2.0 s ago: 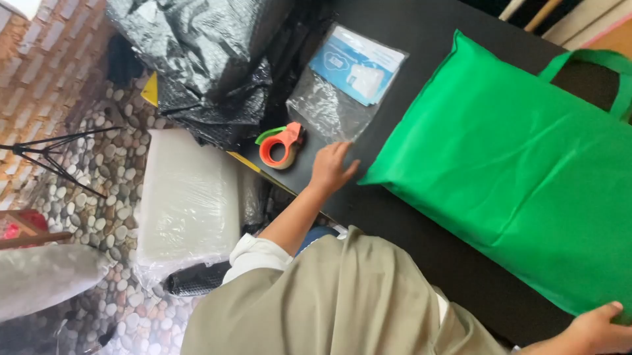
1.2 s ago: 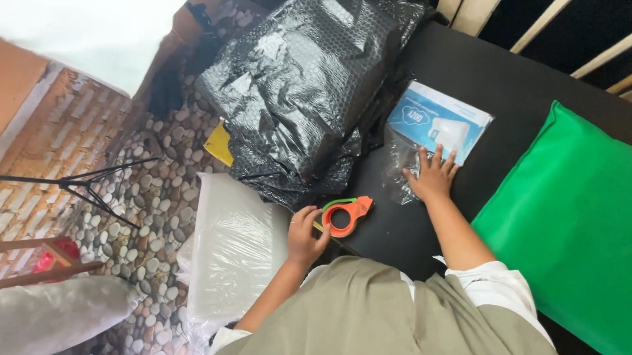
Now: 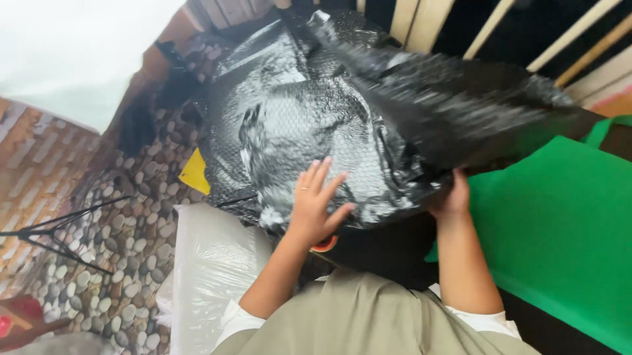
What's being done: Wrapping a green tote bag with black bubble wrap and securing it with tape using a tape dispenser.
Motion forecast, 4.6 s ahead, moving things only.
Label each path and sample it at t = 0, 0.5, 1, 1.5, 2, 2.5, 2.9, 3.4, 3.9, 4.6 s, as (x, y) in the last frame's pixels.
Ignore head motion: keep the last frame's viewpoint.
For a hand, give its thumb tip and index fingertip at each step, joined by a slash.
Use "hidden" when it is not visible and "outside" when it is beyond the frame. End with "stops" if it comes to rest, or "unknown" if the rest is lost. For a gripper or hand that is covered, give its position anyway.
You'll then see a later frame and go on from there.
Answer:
black bubble wrap sheet: (395, 133) (497, 173) (490, 182) (516, 224) (532, 243) (503, 217) (340, 137) (335, 138) (361, 149) (386, 154)
left hand: (353, 206)/(346, 176) (385, 224)/(371, 190) (413, 215)/(405, 196) (464, 262)/(453, 219) (525, 280)/(543, 253) (406, 171)/(403, 137) (203, 117)/(206, 111) (295, 179)/(277, 166) (407, 222)/(388, 194) (464, 224)/(442, 187)
right hand: (456, 155)/(434, 148) (540, 201)/(601, 210) (464, 235)/(465, 225) (567, 286)/(559, 268) (574, 299)/(577, 287) (577, 292)/(574, 295) (466, 268)/(463, 263) (401, 264)/(400, 236) (535, 242)/(520, 225) outside

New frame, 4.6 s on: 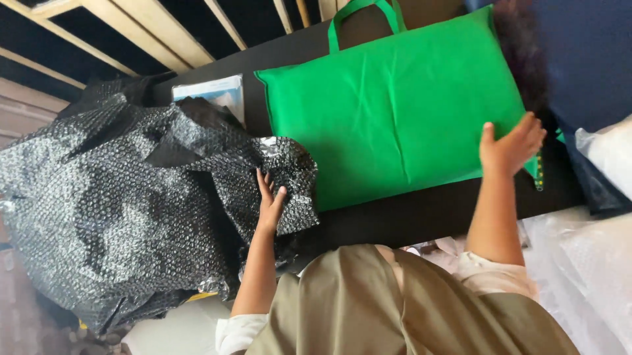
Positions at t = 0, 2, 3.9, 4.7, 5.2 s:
black bubble wrap sheet: (163, 197) (288, 149) (187, 200) (276, 254) (429, 136)
green tote bag: (395, 113) (586, 83) (416, 91) (281, 153) (271, 160)
left hand: (282, 187)/(257, 170) (439, 134)/(421, 103) (287, 178)/(260, 142) (191, 205)/(177, 208) (179, 212)/(176, 217)
right hand: (489, 125)/(533, 114) (569, 164)/(528, 151) (554, 168)/(568, 175) (460, 134)/(494, 114) (534, 89)/(541, 93)

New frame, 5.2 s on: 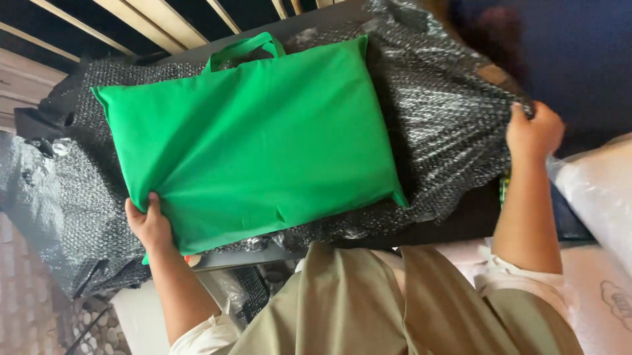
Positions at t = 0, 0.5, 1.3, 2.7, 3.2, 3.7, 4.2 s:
black bubble wrap sheet: (415, 138) (357, 221) (357, 221) (357, 221) (337, 219) (338, 218) (330, 217)
green tote bag: (255, 148) (344, 128) (364, 106) (334, 129) (345, 126) (347, 123) (350, 129)
left hand: (150, 194)/(147, 198) (252, 164)/(232, 160) (215, 146)/(215, 131) (214, 161)/(205, 148) (165, 185)/(134, 173) (162, 184)/(143, 175) (125, 174)/(129, 173)
right hand: (516, 103)/(524, 107) (609, 99)/outside (485, 138)/(493, 130) (433, 141)/(441, 148) (429, 140)/(437, 144) (430, 141)/(438, 142) (448, 134)/(450, 144)

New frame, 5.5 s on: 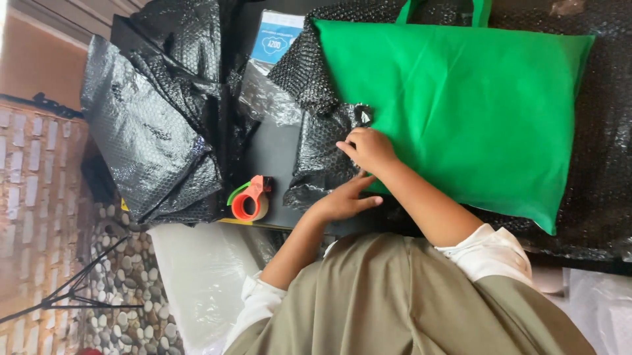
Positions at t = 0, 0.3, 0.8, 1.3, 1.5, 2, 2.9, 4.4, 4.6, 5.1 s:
black bubble wrap sheet: (326, 138) (322, 150) (323, 123) (332, 111) (333, 110) (338, 110) (338, 100) (344, 100) (344, 117) (339, 147)
green tote bag: (459, 118) (459, 118) (459, 118) (459, 118) (459, 118) (459, 118) (459, 118) (459, 118) (459, 118) (462, 146)
left hand: (379, 202)/(382, 176) (287, 118)/(284, 120) (334, 20)/(330, 11) (354, 34)/(361, 28) (326, 104)/(324, 76) (344, 150)/(341, 126) (304, 20)/(308, 12) (327, 152)/(304, 127) (330, 157)/(305, 132) (331, 166)/(306, 140)
right hand: (340, 146)/(347, 144) (333, 170)/(346, 148) (328, 166)/(343, 145) (332, 166)/(344, 146) (336, 164)/(345, 147) (343, 121)/(344, 97) (342, 122)/(344, 96) (352, 123)/(353, 100) (383, 127)/(383, 105) (549, 162)/(560, 161)

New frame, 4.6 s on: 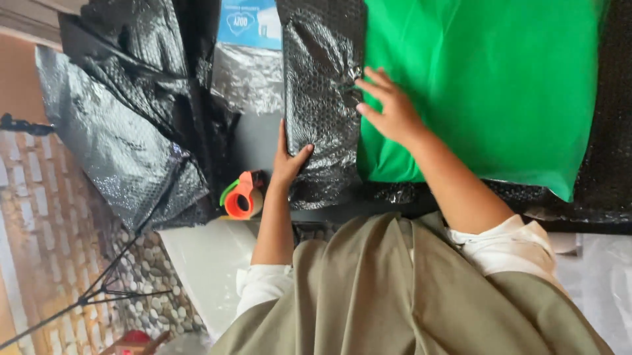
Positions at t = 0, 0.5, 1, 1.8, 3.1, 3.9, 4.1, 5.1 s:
black bubble wrap sheet: (321, 99) (319, 132) (337, 99) (467, 121) (437, 94) (419, 92) (425, 85) (430, 78)
green tote bag: (474, 89) (459, 113) outside stops
left hand: (310, 147)/(281, 121) (314, 155)/(283, 130) (330, 157)/(339, 133) (362, 142)/(355, 124) (341, 129)/(330, 127) (348, 135)/(336, 143) (344, 132)/(325, 121) (346, 134)/(343, 108)
right hand: (362, 108)/(359, 82) (556, 121)/(568, 118) outside (413, 199)/(405, 198) (501, 193)/(506, 174) outside outside (392, 145)/(383, 120)

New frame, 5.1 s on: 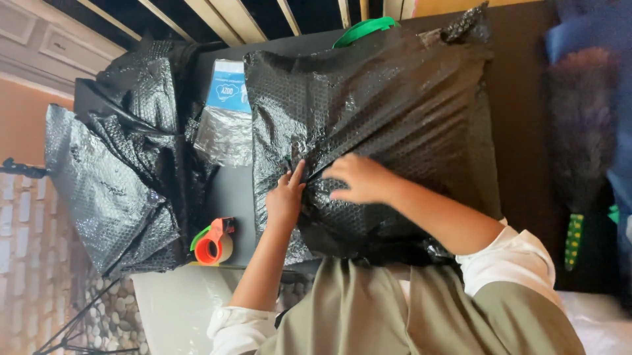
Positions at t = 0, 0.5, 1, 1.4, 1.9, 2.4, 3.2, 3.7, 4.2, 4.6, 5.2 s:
black bubble wrap sheet: (373, 143) (376, 161) (364, 181) (361, 186) (367, 175) (369, 170) (370, 161) (363, 169) (363, 170) (364, 169) (361, 163)
left hand: (304, 186)/(300, 164) (310, 197)/(306, 168) (297, 223)/(302, 177) (288, 211)/(294, 178) (308, 217)/(305, 185) (310, 210)/(307, 185) (291, 197)/(286, 177) (299, 202)/(300, 178) (293, 192)/(288, 168) (299, 194)/(301, 173) (300, 196)/(301, 173)
right hand: (335, 197)/(328, 176) (316, 269)/(313, 240) (306, 256)/(310, 254) (297, 266)/(300, 262) (423, 259)/(420, 246) (497, 274)/(499, 269) (322, 201)/(319, 183) (311, 210)/(304, 200) (310, 208)/(309, 198) (306, 202)/(307, 186) (294, 215)/(297, 162)

